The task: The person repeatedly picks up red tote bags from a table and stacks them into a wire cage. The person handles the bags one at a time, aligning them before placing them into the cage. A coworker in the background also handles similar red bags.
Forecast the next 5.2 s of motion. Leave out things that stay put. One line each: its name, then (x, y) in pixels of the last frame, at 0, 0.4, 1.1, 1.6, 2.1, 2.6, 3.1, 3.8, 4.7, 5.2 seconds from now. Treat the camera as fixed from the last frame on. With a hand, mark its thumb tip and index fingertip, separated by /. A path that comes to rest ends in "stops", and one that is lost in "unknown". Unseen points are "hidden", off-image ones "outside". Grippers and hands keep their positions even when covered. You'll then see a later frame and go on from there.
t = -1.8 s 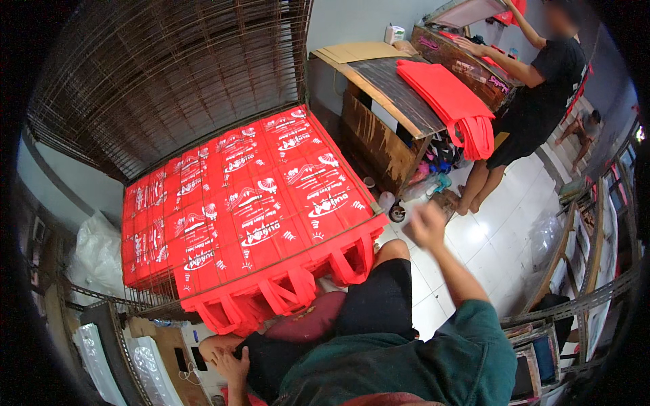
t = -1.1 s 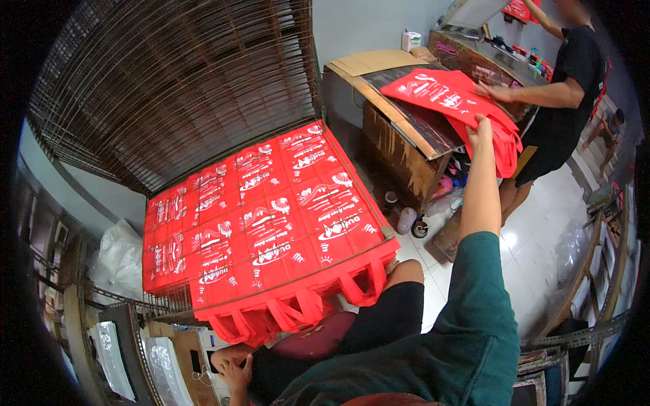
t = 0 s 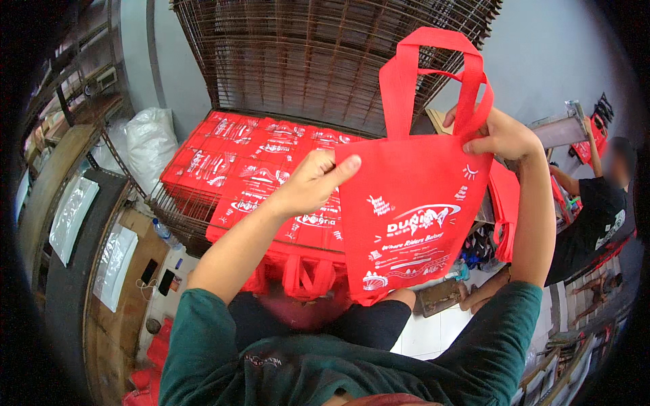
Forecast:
red printed tote bag: (408, 218) (338, 142) (232, 200) (211, 111) (229, 125) (230, 124) (233, 124) (227, 123) stops
left hand: (360, 163)/(372, 157) (306, 67)/(329, 67) (156, 167)/(171, 155) (139, 94)/(141, 93) (262, 236)/(250, 218) (260, 234)/(253, 219) (261, 233)/(253, 218) (259, 230)/(252, 217) (237, 297)/(223, 288) (222, 294)/(212, 286)
right hand: (471, 151)/(451, 120) (472, 187)/(464, 181) (303, 235)/(297, 225) (252, 140)/(254, 123) (261, 131)/(264, 122) (266, 129)/(268, 125) (270, 126)/(275, 127) (278, 132)/(279, 125) (515, 218)/(507, 219) (516, 208)/(513, 206)

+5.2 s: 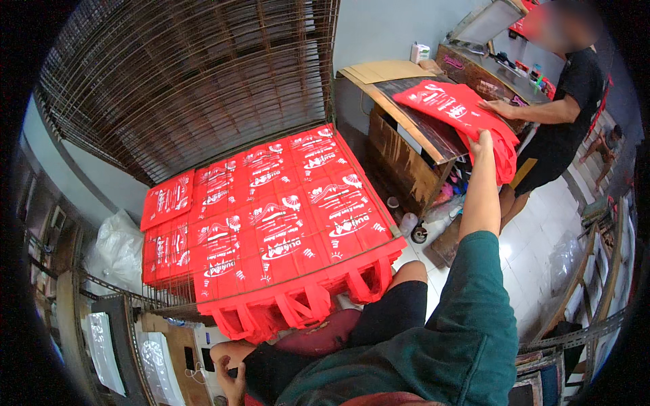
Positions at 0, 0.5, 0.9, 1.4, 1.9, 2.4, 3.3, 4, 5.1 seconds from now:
red printed tote bag: (443, 104) (425, 123) (319, 248) (227, 244) (172, 252) (144, 229) (170, 251) (168, 249) (164, 249)
left hand: (241, 363)/(230, 360) (238, 302)/(222, 286) (252, 225)/(245, 185) (165, 233)/(181, 202) (108, 269)/(109, 246) (85, 253)/(91, 238) (255, 382)/(242, 368) unknown
right hand: (481, 121)/(477, 120) (446, 84)/(429, 73) (392, 121)/(362, 124) (349, 158)/(348, 164) (277, 284)/(261, 295) (186, 241)/(179, 228) (197, 256)/(202, 237) (195, 251)/(199, 239) (329, 232)/(334, 215)

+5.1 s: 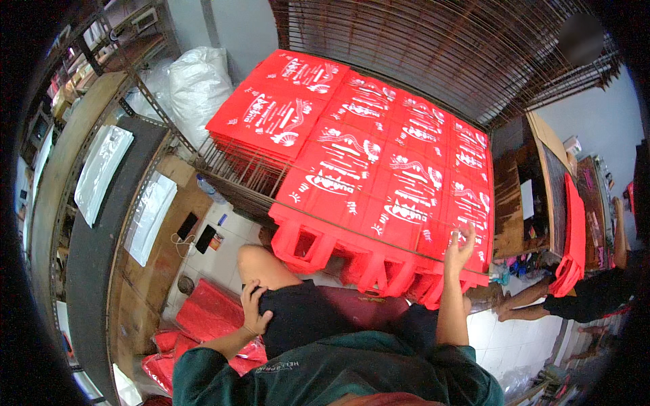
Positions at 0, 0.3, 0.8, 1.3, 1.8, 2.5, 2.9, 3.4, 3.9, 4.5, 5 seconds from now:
red printed tote bag: hidden hidden hidden hidden (595, 211) (561, 213) (505, 187) (417, 199) (378, 50) (363, 101) (362, 102)
left hand: (273, 312)/(264, 289) (274, 311)/(265, 288) (268, 304)/(258, 282) (268, 302)/(256, 280) (271, 305)/(257, 284) (562, 238)/(555, 229) (521, 195)/(526, 179) (359, 206)/(380, 189) (348, 47)/(358, 48) (348, 124)/(340, 112) (335, 137)/(314, 121)
right hand: (455, 231)/(469, 221) (478, 246)/(500, 244) (470, 247)/(495, 246) (544, 253)/(551, 254) (592, 261)/(575, 252) (582, 239)/(580, 230) (500, 256)/(487, 232) (485, 247)/(500, 203) (434, 68)/(436, 55) (392, 141)/(397, 132) (391, 139)/(395, 130)

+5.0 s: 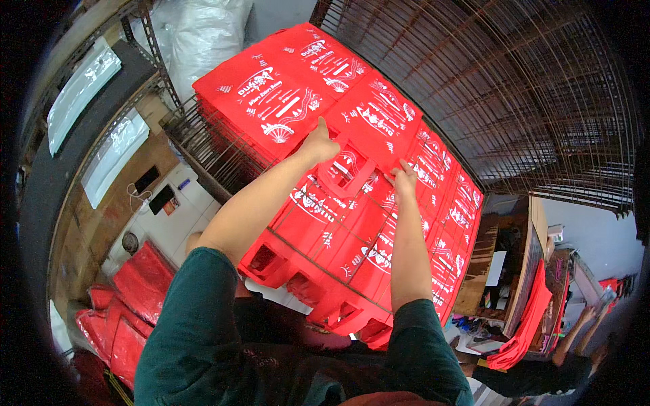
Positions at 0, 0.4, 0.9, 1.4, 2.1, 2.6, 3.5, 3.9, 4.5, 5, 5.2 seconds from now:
red printed tote bag: hidden hidden hidden hidden hidden hidden hidden (560, 318) (534, 314) (545, 327) (496, 326)
left hand: (335, 147)/(319, 119) (328, 150)/(316, 115) (326, 149)/(317, 113) (304, 296)/(304, 281) (298, 344)/(292, 331) (304, 352)/(294, 344) (304, 345)/(304, 334) (302, 346)/(302, 335) (427, 351)/(434, 332) (556, 330)/(558, 308) (530, 326)/(534, 303)
right hand: (393, 170)/(400, 160) (392, 170)/(399, 160) (392, 167)/(402, 159) (417, 263)/(432, 252) (428, 314)/(444, 310) (424, 313)/(442, 307) (472, 349)/(485, 344) (531, 359)/(521, 341) (535, 331)/(535, 323) (503, 350)/(509, 331) (453, 353)/(447, 329)

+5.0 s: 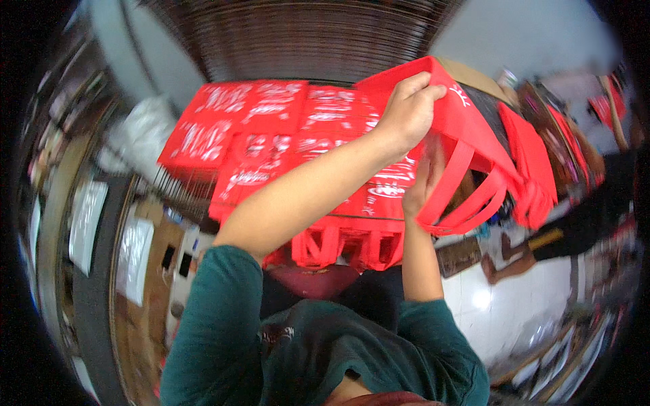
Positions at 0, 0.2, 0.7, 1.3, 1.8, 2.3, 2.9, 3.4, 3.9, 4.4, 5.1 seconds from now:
red printed tote bag: (447, 107) (360, 135) (264, 129) (249, 165) stops
left hand: (440, 91)/(436, 81) (326, 98)/(334, 89) (215, 100)/(224, 105) (218, 192)/(217, 189) (218, 195)/(214, 190) (217, 197)/(214, 192) (216, 198)/(213, 193) (226, 204)/(215, 193) (232, 233)/(224, 228) (295, 282)/(290, 277) (300, 280)/(296, 277)
right hand: (435, 161)/(427, 144) (409, 207)/(384, 190) (323, 169)/(327, 138) (296, 190)/(296, 180) (294, 193)/(294, 186) (293, 194)/(293, 188) (289, 195)/(290, 189) (314, 211)/(313, 205) (331, 235)/(332, 229) (319, 221)/(319, 211) (557, 173)/(538, 172)

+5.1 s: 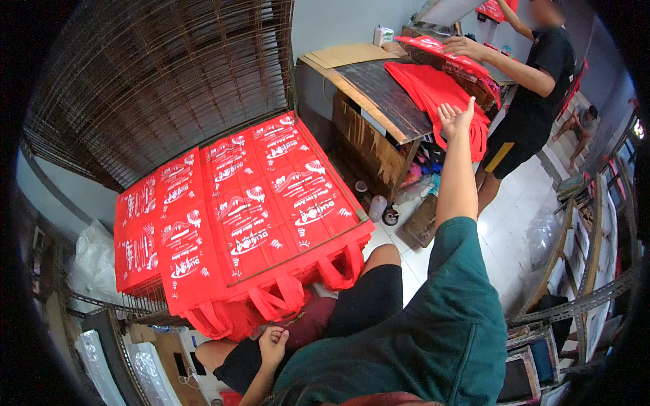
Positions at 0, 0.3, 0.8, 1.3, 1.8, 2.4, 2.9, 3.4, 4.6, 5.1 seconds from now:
red printed tote bag: (445, 53) (414, 84) (397, 110) (372, 144) (290, 175) (217, 165) (221, 164) (218, 167) stops
left hand: (286, 333)/(282, 332) (298, 326)/(293, 323) (362, 153)/(362, 163) (342, 151)/(347, 156) (262, 198)/(265, 177) (202, 193)/(197, 180) (210, 196)/(203, 191) (199, 199)/(183, 194) (319, 335)/(313, 339) (313, 330)/(307, 335)
right hand: (472, 98)/(454, 107) (449, 100)/(441, 100) (401, 129)/(406, 128) (414, 213)/(389, 206) (352, 210)/(352, 186) (265, 178)/(266, 159) (262, 173)/(267, 159) (266, 172)/(271, 159) (369, 294)/(366, 287) (374, 295)/(374, 289)

